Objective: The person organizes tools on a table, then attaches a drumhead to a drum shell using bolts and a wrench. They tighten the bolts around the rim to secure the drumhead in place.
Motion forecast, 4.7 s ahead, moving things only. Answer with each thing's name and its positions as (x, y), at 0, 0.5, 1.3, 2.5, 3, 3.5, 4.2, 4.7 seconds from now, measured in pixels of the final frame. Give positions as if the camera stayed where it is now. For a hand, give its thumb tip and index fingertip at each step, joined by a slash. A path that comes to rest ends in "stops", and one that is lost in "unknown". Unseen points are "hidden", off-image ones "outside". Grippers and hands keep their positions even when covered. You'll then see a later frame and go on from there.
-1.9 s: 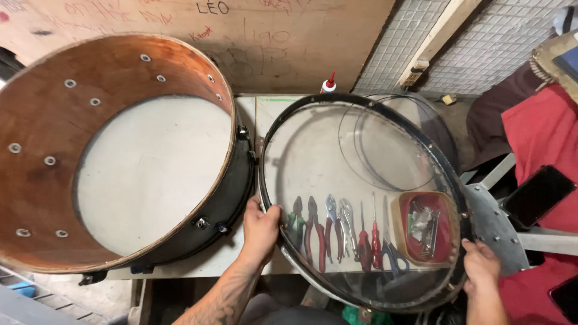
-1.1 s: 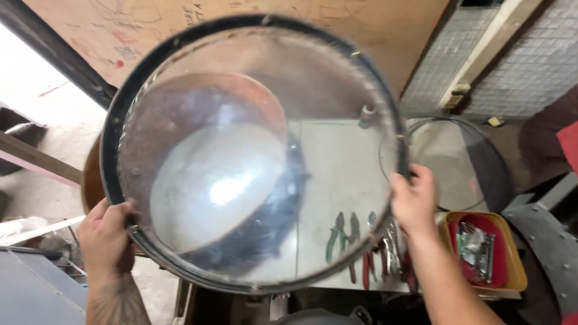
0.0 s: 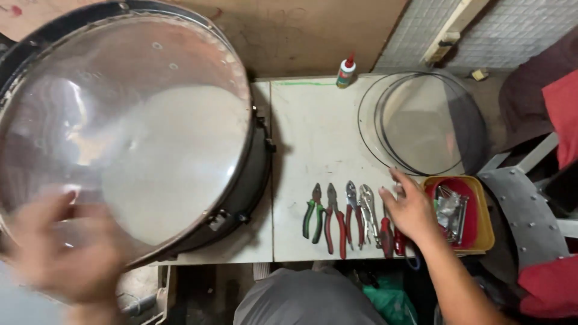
green-handled pliers: (313, 214) (313, 214) (313, 214) (313, 214) (313, 214) (320, 193) (318, 197) (323, 193)
left hand: (71, 205)/(69, 191) (353, 240)/(342, 209) (358, 222)/(347, 193) (323, 237)/(310, 214) (336, 233)/(324, 212) (332, 233)/(321, 213) (346, 234)/(330, 209) (352, 228)/(336, 204)
right hand: (383, 191)/(391, 170) (354, 244)/(357, 214) (371, 228)/(376, 198) (464, 238)/(463, 230) (469, 224)/(472, 218) (453, 228)/(466, 222) (359, 241)/(365, 212) (387, 238)/(392, 212)

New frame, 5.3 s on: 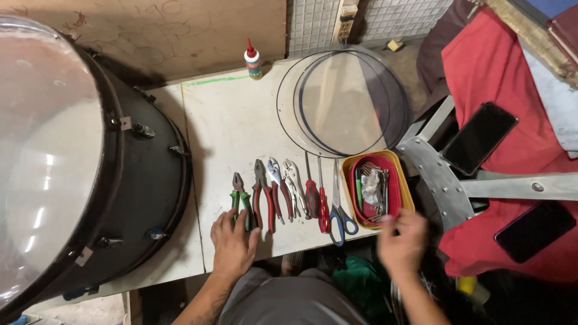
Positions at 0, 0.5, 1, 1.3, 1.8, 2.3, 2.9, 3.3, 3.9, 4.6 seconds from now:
yellow plastic container: (377, 189) (380, 191) (381, 194) (381, 198) (359, 137) (348, 106) stops
red plastic tub of bolts: (375, 189) (378, 191) (378, 194) (379, 198) (358, 138) (347, 107) stops
stack of clear discs and wire rings: (343, 102) (343, 102) (352, 102) (359, 102) stops
pair of small metal wrenches: hidden hidden hidden hidden hidden hidden hidden hidden (354, 102) (373, 91)
blue-handled scissors: (339, 209) (339, 209) (339, 209) (339, 209) (339, 209) (339, 209) (332, 184) (331, 179) (335, 194) (335, 194)
bright red screwdriver: (322, 204) (322, 204) (322, 204) (322, 204) (322, 204) (322, 204) (325, 198) (322, 185) (320, 192) (320, 192)
dark red and black screwdriver: (311, 192) (311, 192) (311, 192) (311, 192) (311, 192) (311, 192) (308, 170) (307, 170) (310, 197) (310, 197)
left hand: (257, 230)/(245, 211) (285, 157)/(274, 145) (314, 139)/(296, 120) (317, 140)/(303, 119) (297, 166)/(286, 147) (257, 215)/(248, 194) (322, 198)/(319, 179) (323, 205)/(318, 183) (248, 246)/(237, 226) (245, 241)/(232, 221)
right hand: (388, 216)/(394, 216) (390, 216)/(382, 226) (386, 222)/(381, 219) (390, 226)/(386, 223) (372, 162)/(373, 162) (353, 126)/(347, 135) (325, 221)/(330, 195) (328, 209)/(330, 186) (349, 115)/(357, 115) (372, 108)/(372, 119)

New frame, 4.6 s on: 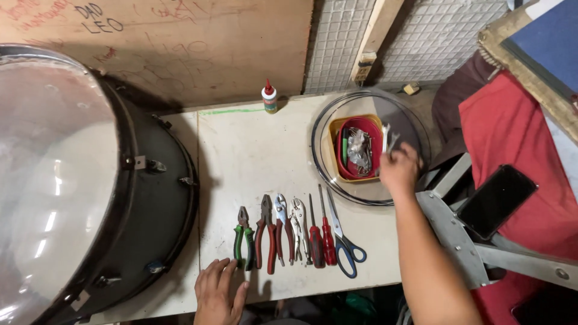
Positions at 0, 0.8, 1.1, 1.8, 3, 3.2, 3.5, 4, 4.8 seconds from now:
pair of small metal wrenches: (388, 140) (365, 235) stops
small dark metal nippers: hidden hidden hidden (396, 231) (376, 229) stops
small clear plastic bag of hardware: (358, 146) (358, 146) (358, 146) (358, 146) (357, 144) (372, 152) (353, 205) (331, 176) (403, 228)
left hand: (245, 284)/(235, 261) (258, 281)/(250, 257) (244, 295)/(231, 272) (266, 281)/(259, 255) (226, 302)/(212, 281) (230, 295)/(220, 271) (251, 278)/(242, 253) (232, 295)/(221, 272) (263, 281)/(258, 254)
right hand: (386, 154)/(386, 164) (373, 167)/(374, 184) (357, 151)/(358, 158) (409, 243)/(404, 250) (365, 139)/(368, 141) (391, 147)/(393, 148) (359, 200)/(360, 196) (333, 174)/(331, 166) (404, 233)/(401, 224)

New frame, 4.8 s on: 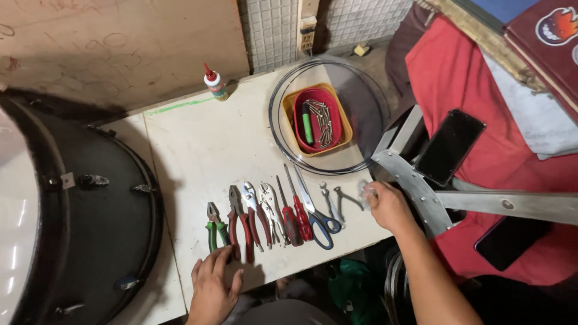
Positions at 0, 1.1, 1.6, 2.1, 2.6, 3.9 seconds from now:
pair of small metal wrenches: (331, 204) (331, 204) (331, 204) (315, 199) (313, 197) (324, 212)
green marker with black cap: (307, 125) (326, 118) (357, 220) (348, 230) stops
left hand: (240, 272)/(230, 248) (209, 300)/(192, 282) (241, 264)/(232, 240) (222, 296)/(211, 275) (214, 298)/(202, 276) (218, 309)/(204, 289)
right hand: (372, 196)/(368, 188) (325, 137)/(333, 132) (361, 238)/(370, 234) (324, 197)/(325, 200) (313, 197)/(324, 201) (305, 195)/(308, 197)

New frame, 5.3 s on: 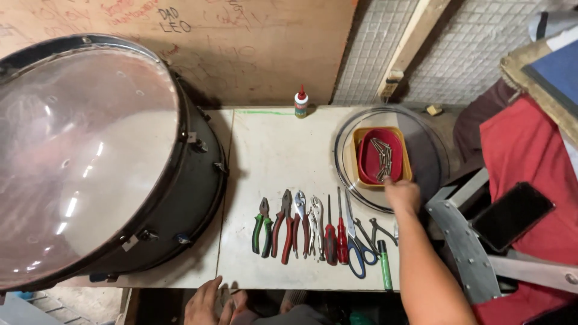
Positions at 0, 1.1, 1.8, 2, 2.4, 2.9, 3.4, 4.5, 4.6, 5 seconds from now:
clear drumhead with black hoop: (79, 162) (79, 162) (35, 156) (22, 158) outside (5, 164) outside outside outside outside
red plastic tub of bolts: (380, 157) (354, 154) (244, 177) (246, 165) (226, 179) stops
left hand: (230, 299)/(220, 276) (225, 295)/(220, 274) outside outside outside outside outside outside outside outside
right hand: (386, 175)/(393, 190) (394, 155)/(398, 165) (262, 196)/(256, 206) (258, 179)/(258, 187) (230, 191)/(238, 190) (167, 242)/(177, 226) (148, 248)/(166, 227) (116, 255)/(121, 227) (115, 255)/(118, 228) (133, 247)/(140, 220)

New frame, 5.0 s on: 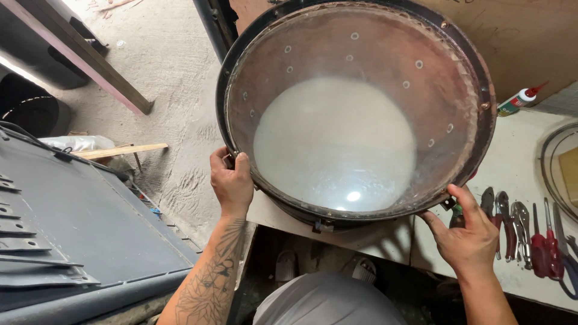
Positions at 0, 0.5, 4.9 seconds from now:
clear drumhead with black hoop: (356, 108) (354, 106) (317, 103)
red plastic tub of bolts: (475, 165) (475, 165) (448, 224)
left hand: (240, 156)/(230, 150) (240, 155)/(231, 151) (272, 269)/(261, 264)
right hand: (426, 212)/(454, 188) (424, 211)/(453, 185) (454, 263)/(456, 258)

